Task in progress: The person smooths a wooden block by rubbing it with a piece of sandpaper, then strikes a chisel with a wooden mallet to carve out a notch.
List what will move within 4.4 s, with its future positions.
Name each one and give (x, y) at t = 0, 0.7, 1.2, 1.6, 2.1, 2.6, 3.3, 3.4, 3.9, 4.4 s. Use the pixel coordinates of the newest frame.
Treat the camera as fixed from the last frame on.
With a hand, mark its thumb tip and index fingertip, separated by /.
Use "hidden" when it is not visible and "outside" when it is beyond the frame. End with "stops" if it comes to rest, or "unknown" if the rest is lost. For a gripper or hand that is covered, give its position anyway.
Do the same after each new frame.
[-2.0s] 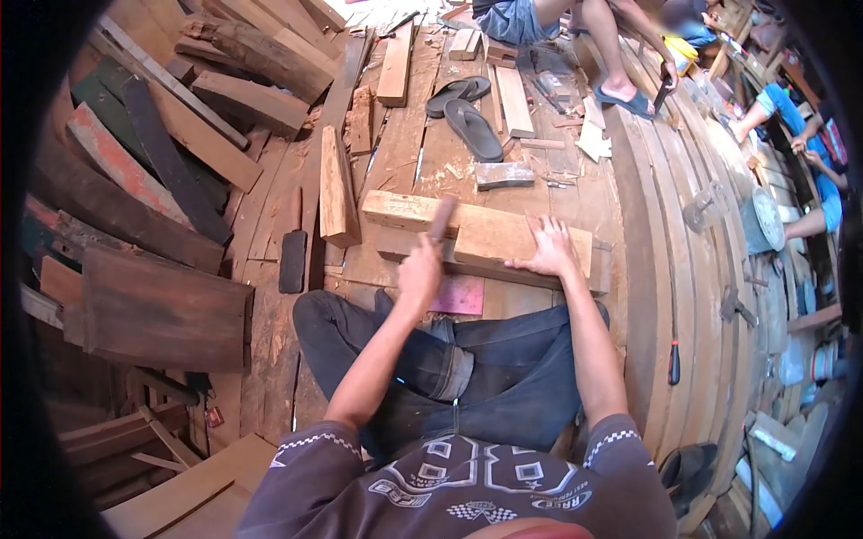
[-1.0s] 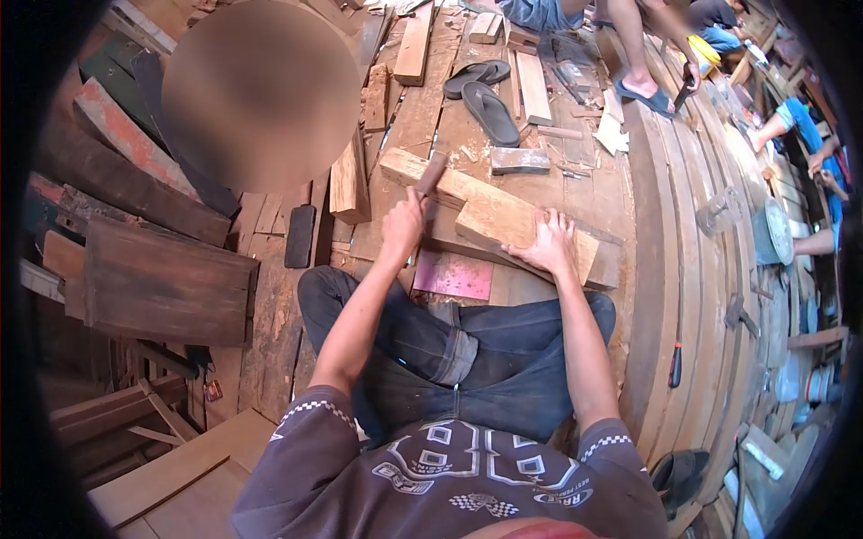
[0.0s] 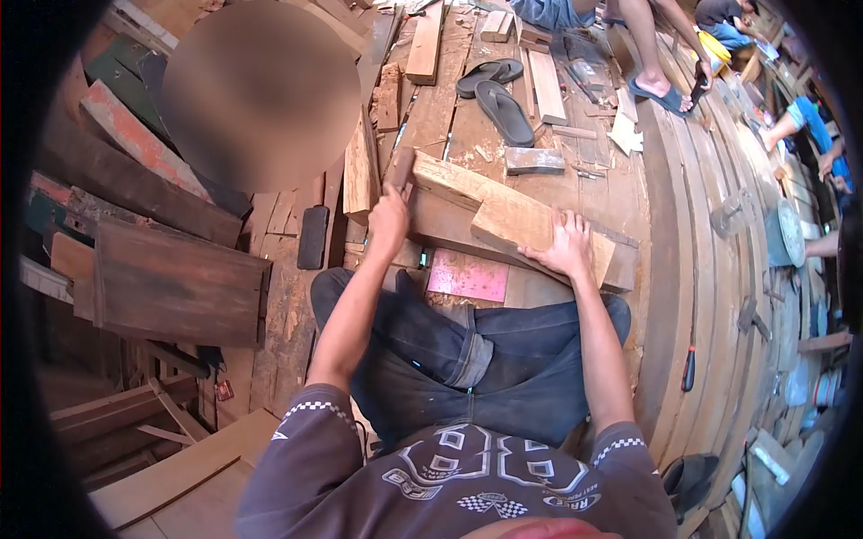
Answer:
sandpaper-wrapped stick: (401, 175) (405, 177) (464, 205) (446, 188) (463, 208) (457, 208) (468, 196) (468, 198) (471, 199) (470, 207)
left hand: (403, 192)/(388, 186) (408, 194)/(392, 192) (453, 229)/(437, 221) (445, 209)/(426, 205) (454, 230)/(436, 220) (452, 230)/(434, 222) (462, 215)/(444, 207) (460, 219)/(444, 204) (462, 220)/(448, 210) (459, 234)/(446, 222)

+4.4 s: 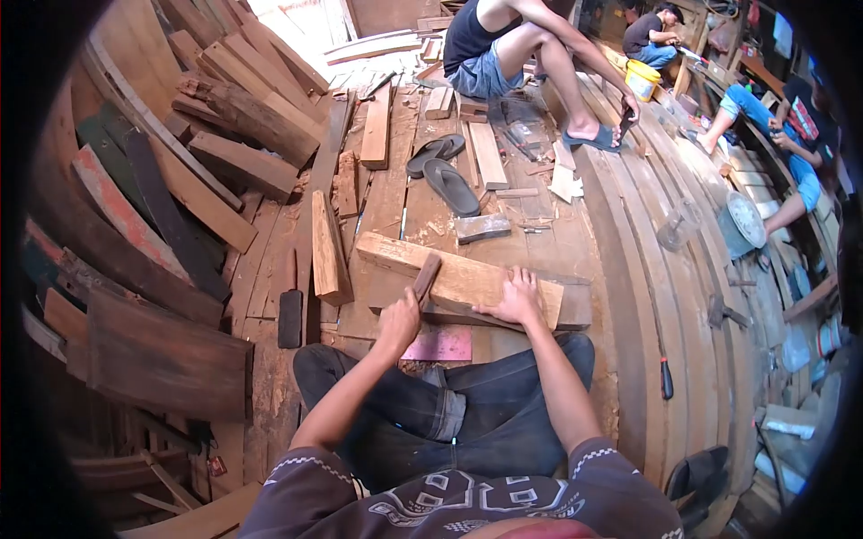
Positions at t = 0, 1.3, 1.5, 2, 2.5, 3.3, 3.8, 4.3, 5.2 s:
sandpaper-wrapped stick: (425, 278) (422, 253) (402, 251) (433, 267) (399, 251) (410, 265) (375, 252) (389, 254) (361, 251)
left hand: (419, 303)/(405, 294) (418, 271)/(406, 262) (406, 274)/(394, 267) (422, 284)/(407, 270) (401, 274)/(388, 261) (398, 285)/(386, 274) (380, 269)/(366, 269) (386, 272)/(373, 270) (372, 268)/(359, 268)

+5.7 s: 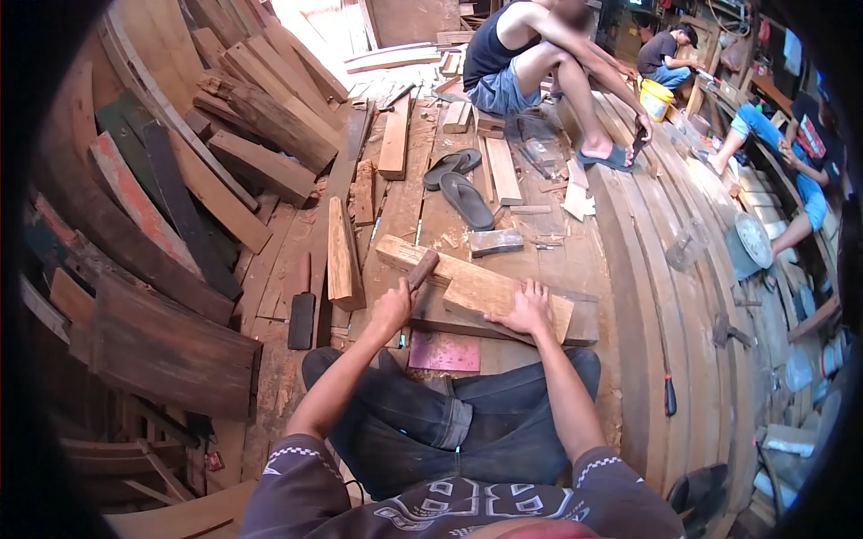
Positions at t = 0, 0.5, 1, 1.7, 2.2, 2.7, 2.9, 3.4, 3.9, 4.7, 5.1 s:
sandpaper-wrapped stick: (421, 272) (374, 256) (445, 296) (448, 289) (454, 295) (426, 267) (440, 278) (400, 266) (414, 267) (407, 263) (390, 257)
left hand: (414, 289)/(398, 288) (380, 269)/(366, 272) (442, 318)/(426, 310) (436, 317)/(430, 301) (438, 320)/(432, 306) (426, 284)/(411, 282) (434, 291)/(419, 286) (402, 285)/(387, 279) (405, 285)/(397, 279) (407, 281)/(391, 274) (387, 273)/(379, 261)

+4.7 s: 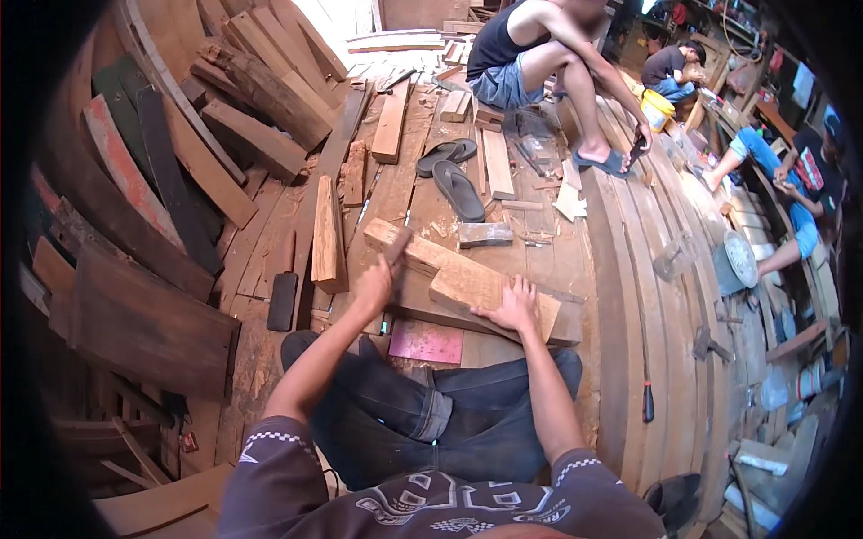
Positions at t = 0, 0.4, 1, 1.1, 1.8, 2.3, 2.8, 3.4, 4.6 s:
sandpaper-wrapped stick: (395, 249) (379, 241) (395, 238) (376, 229) (366, 220) (373, 234) (366, 233) (357, 232) (465, 253)
left hand: (395, 267)/(378, 259) (374, 258)/(367, 245) (388, 249)/(375, 242) (375, 242)/(365, 238) (362, 235)/(358, 232) (373, 253)/(362, 247) (374, 252)/(357, 245) (366, 248)/(350, 246) (466, 270)/(450, 277)

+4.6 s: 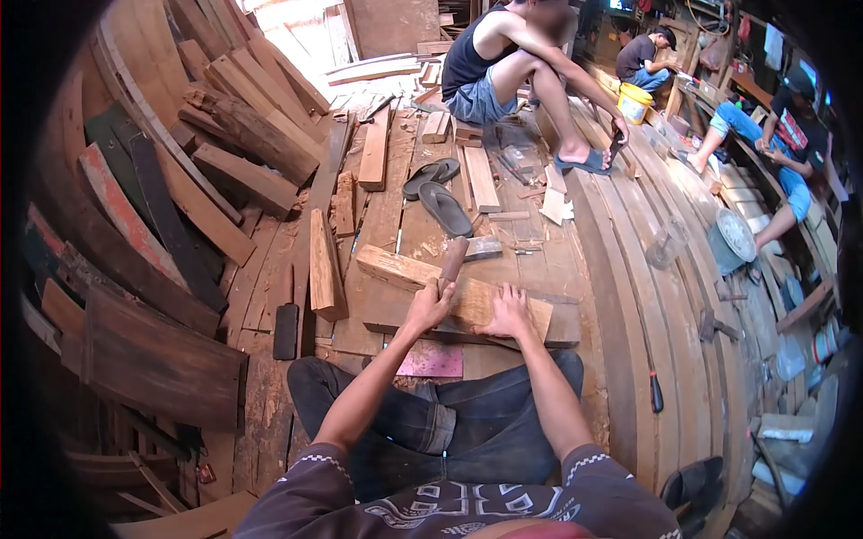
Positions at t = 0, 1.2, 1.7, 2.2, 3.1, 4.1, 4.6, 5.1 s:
sandpaper-wrapped stick: (450, 268) (499, 310) (504, 339) (513, 334) (484, 316) (500, 307) (500, 311) (492, 318)
notched light wooden block: (458, 292) (445, 309) (446, 313) (447, 303) stops
left hand: (453, 284)/(440, 292) (484, 322)/(493, 326) (396, 313)/(389, 276) (416, 309)/(401, 283) (430, 315)/(408, 294) stops
right hand: (473, 331)/(496, 284) (491, 318)/(483, 320) (507, 340)/(498, 335) (509, 355)/(523, 336) (492, 340)/(501, 322) (508, 330)/(516, 310) stops

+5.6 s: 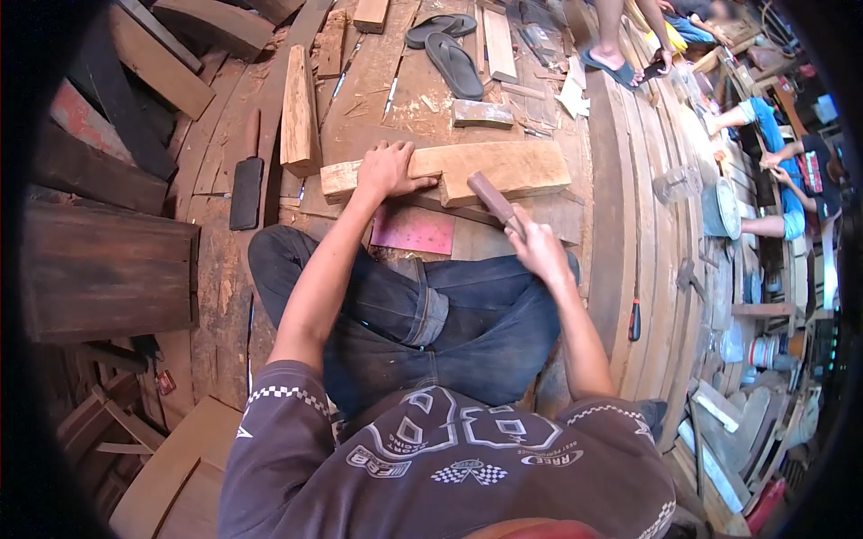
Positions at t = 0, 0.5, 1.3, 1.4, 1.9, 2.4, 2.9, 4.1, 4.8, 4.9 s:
sandpaper-wrapped stick: (495, 203) (491, 199) (501, 190) (498, 192) (483, 186) (493, 204) (496, 206) (496, 203) (486, 179) (491, 202)
right hand: (512, 228)/(517, 202) (501, 229)/(511, 201) (504, 216)/(517, 214) (502, 222)/(517, 222) (493, 216)/(505, 208) (503, 234)/(515, 224) (510, 237)/(520, 229) (497, 232)/(511, 230) (486, 206)/(499, 206) (490, 234)/(504, 230)

